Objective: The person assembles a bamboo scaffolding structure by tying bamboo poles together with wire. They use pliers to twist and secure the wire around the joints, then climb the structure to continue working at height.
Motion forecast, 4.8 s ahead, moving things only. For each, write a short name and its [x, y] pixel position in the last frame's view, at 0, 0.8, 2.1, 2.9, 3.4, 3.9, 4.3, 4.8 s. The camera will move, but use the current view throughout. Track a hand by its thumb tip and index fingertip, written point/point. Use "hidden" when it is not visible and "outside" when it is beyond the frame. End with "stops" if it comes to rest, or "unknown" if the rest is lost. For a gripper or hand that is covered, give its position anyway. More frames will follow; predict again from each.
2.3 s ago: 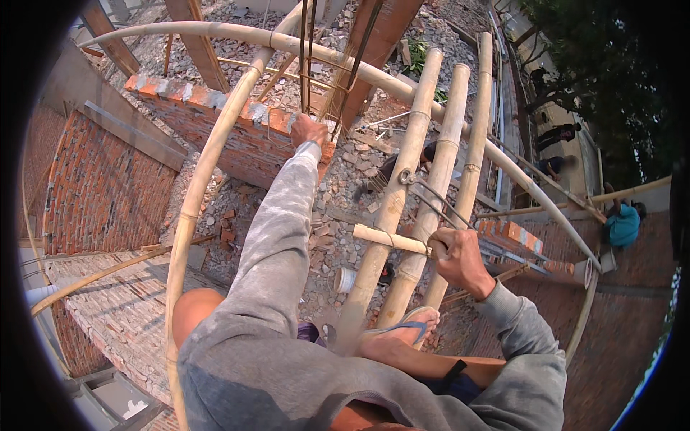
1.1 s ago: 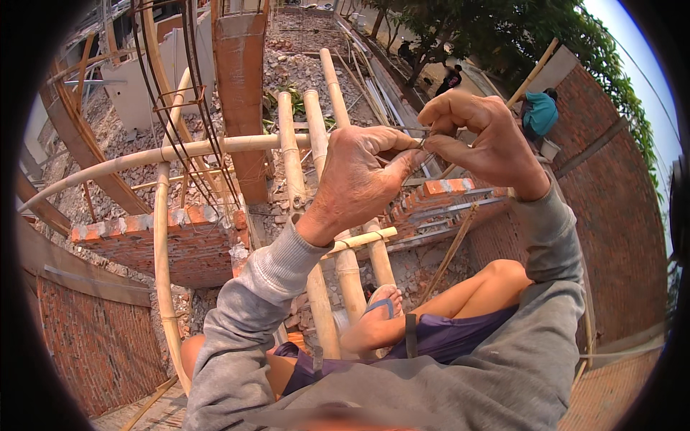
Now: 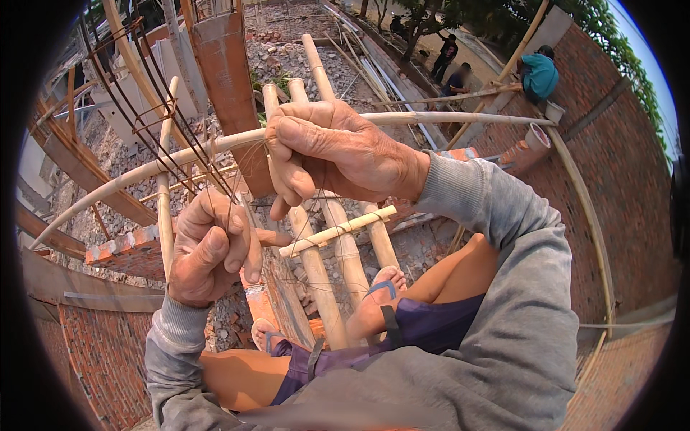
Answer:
thin tie wire: [246, 172] [278, 149] [308, 173] [300, 190] [292, 184] [285, 148] [286, 155] [297, 162]
left hand: [210, 230]/[232, 224] [230, 223]/[240, 232] [300, 211]/[310, 214] [287, 196]/[300, 197] [284, 187]/[290, 188] [276, 157]/[282, 155] [272, 161]/[283, 161] [287, 172]/[297, 169]
right hand: [285, 113]/[279, 159] [331, 98]/[328, 124] [329, 96]/[305, 128] [306, 183]/[305, 186] [296, 171]/[297, 179] [296, 140]/[291, 141] [299, 152]/[296, 149] [304, 154]/[307, 151]

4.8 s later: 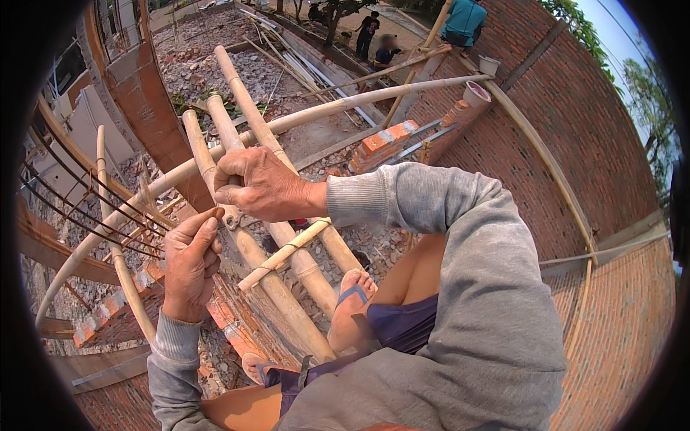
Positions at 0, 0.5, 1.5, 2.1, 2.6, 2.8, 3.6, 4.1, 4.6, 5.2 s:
thin tie wire: [218, 206] [220, 234] [217, 229] [196, 224] [207, 240] [243, 198] [230, 232] [241, 193] [219, 189] [278, 232]
left hand: [210, 220]/[221, 212] [213, 248]/[223, 248] [201, 239]/[207, 230] [190, 238]/[195, 227] [206, 241]/[216, 240] [212, 246]/[224, 252] [230, 244]/[233, 233] [262, 255]/[278, 255] [237, 238]/[255, 245] [234, 292]/[237, 298]
right hand: [222, 196]/[225, 190] [219, 224]/[225, 214] [217, 226]/[226, 231] [209, 226]/[213, 213] [227, 240]/[222, 233] [268, 164]/[272, 161] [245, 222]/[214, 233] [239, 83]/[218, 70] [215, 173]/[207, 168] [309, 156]/[317, 150]

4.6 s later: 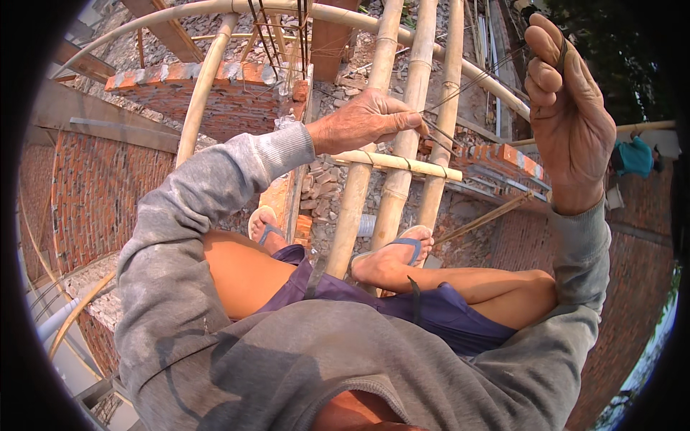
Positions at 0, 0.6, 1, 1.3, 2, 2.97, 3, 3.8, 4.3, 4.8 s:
thin tie wire: [480, 78] [427, 147] [394, 162] [374, 164] [354, 161] [367, 159] [367, 160] [370, 176] [376, 168] [365, 170]
left hand: [423, 121]/[419, 140] [319, 150]/[314, 156] [327, 190]/[324, 181] [349, 173]/[335, 155] [343, 180]/[338, 181] [363, 168]/[362, 164] [365, 164]/[364, 159] [358, 158]/[357, 156] [370, 154]/[370, 150] [373, 155]/[373, 154]
right hand: [535, 80]/[520, 62] [523, 130]/[529, 133] [474, 140]/[481, 139] [402, 144]/[407, 145] [378, 161]/[378, 155] [383, 157]/[380, 150] [383, 156]/[380, 148] [382, 218]/[382, 212] [391, 196]/[396, 192] [359, 204]/[361, 197]

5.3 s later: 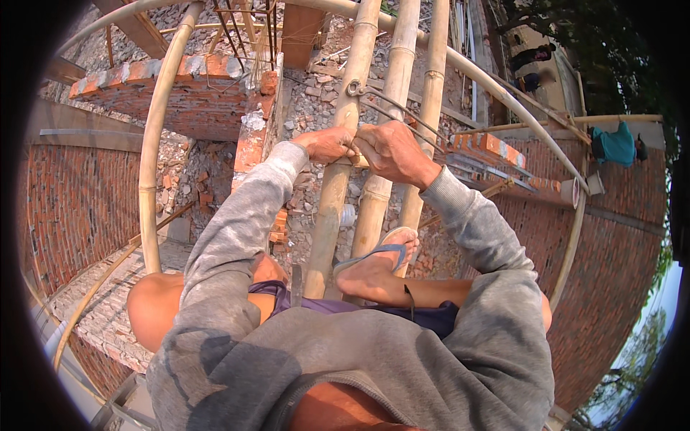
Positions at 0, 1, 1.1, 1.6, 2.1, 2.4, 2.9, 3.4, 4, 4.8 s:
thin tie wire: [355, 149] [351, 171] [350, 172] [344, 167] [355, 141] [365, 149] [367, 176] [353, 160] stops
long-handled metal pliers: [396, 109] [396, 109] [396, 109] [396, 109] [396, 109] [396, 109] [396, 109] [385, 103] [395, 151] [390, 150]
left hand: [351, 158]/[356, 156] [343, 159]/[356, 152] [341, 159]/[349, 151] [344, 164]/[350, 156] [351, 159]/[346, 155] [352, 159]/[349, 154] [348, 164]/[355, 157] [348, 162]/[361, 150] [350, 161]/[366, 130] [349, 161]/[368, 128]
right hand: [362, 149]/[366, 146] [362, 214]/[362, 205] [360, 217]/[360, 209] [340, 208]/[339, 200] [377, 109]/[381, 108] [397, 139]/[405, 137] [384, 218]/[389, 210] [411, 130]/[418, 119] [452, 166]/[422, 137] [445, 155]/[408, 126]

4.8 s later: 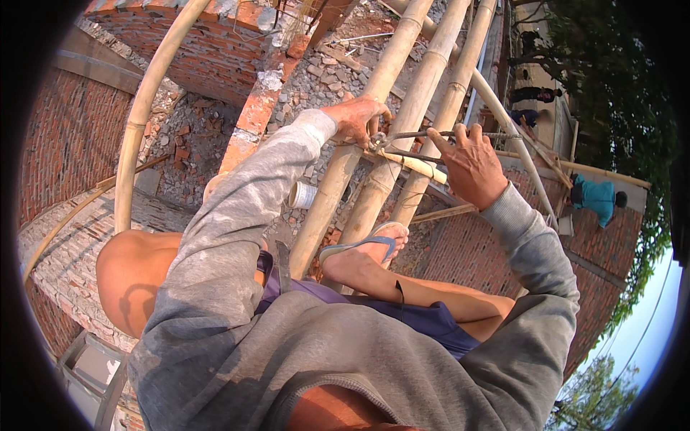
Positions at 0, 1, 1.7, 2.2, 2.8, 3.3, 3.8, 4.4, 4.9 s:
thin tie wire: [372, 149] [369, 147] [393, 125] [367, 143] stops
long-handled metal pliers: [415, 145] [409, 161] [420, 163] [411, 151] [400, 157] [419, 161] [421, 159] [417, 159] [422, 155]
left hand: [362, 146]/[387, 118] [359, 151]/[393, 125] [381, 153]/[398, 131] [446, 180]/[453, 168] [453, 191]/[449, 171] [344, 127]/[333, 134] [354, 128]/[354, 126] [350, 135]/[346, 131] [351, 135]/[345, 132]
right hand: [460, 164]/[434, 128] [427, 178]/[436, 175] [449, 188]/[469, 185] [463, 187]/[469, 166] [455, 204]/[473, 199] [458, 189]/[471, 184] [470, 203]/[465, 165] [457, 199]/[475, 205] [470, 190]/[477, 177]

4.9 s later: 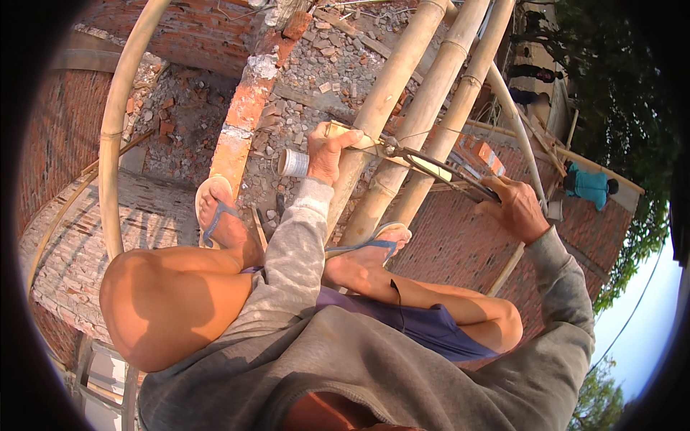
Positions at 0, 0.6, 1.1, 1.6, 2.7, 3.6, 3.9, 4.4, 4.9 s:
long-handled metal pliers: [437, 167] [434, 171] [439, 174] [442, 179] [435, 174] [436, 185] [433, 174] [438, 172] [435, 168]
left hand: [358, 135]/[350, 128] [420, 177]/[378, 153] [431, 152]/[422, 156] [430, 151]/[431, 154] [365, 131]/[356, 127] [364, 132]/[351, 123] [355, 132]/[336, 115] [356, 131]/[337, 113] [354, 124]/[326, 108]
right hand: [480, 208]/[488, 193] [473, 209]/[482, 209] [476, 210]/[483, 207] [483, 218]/[477, 189] [477, 211]/[484, 208] [477, 250]/[475, 235] [478, 214]/[496, 210] [479, 217]/[485, 194] [483, 193]/[496, 183]

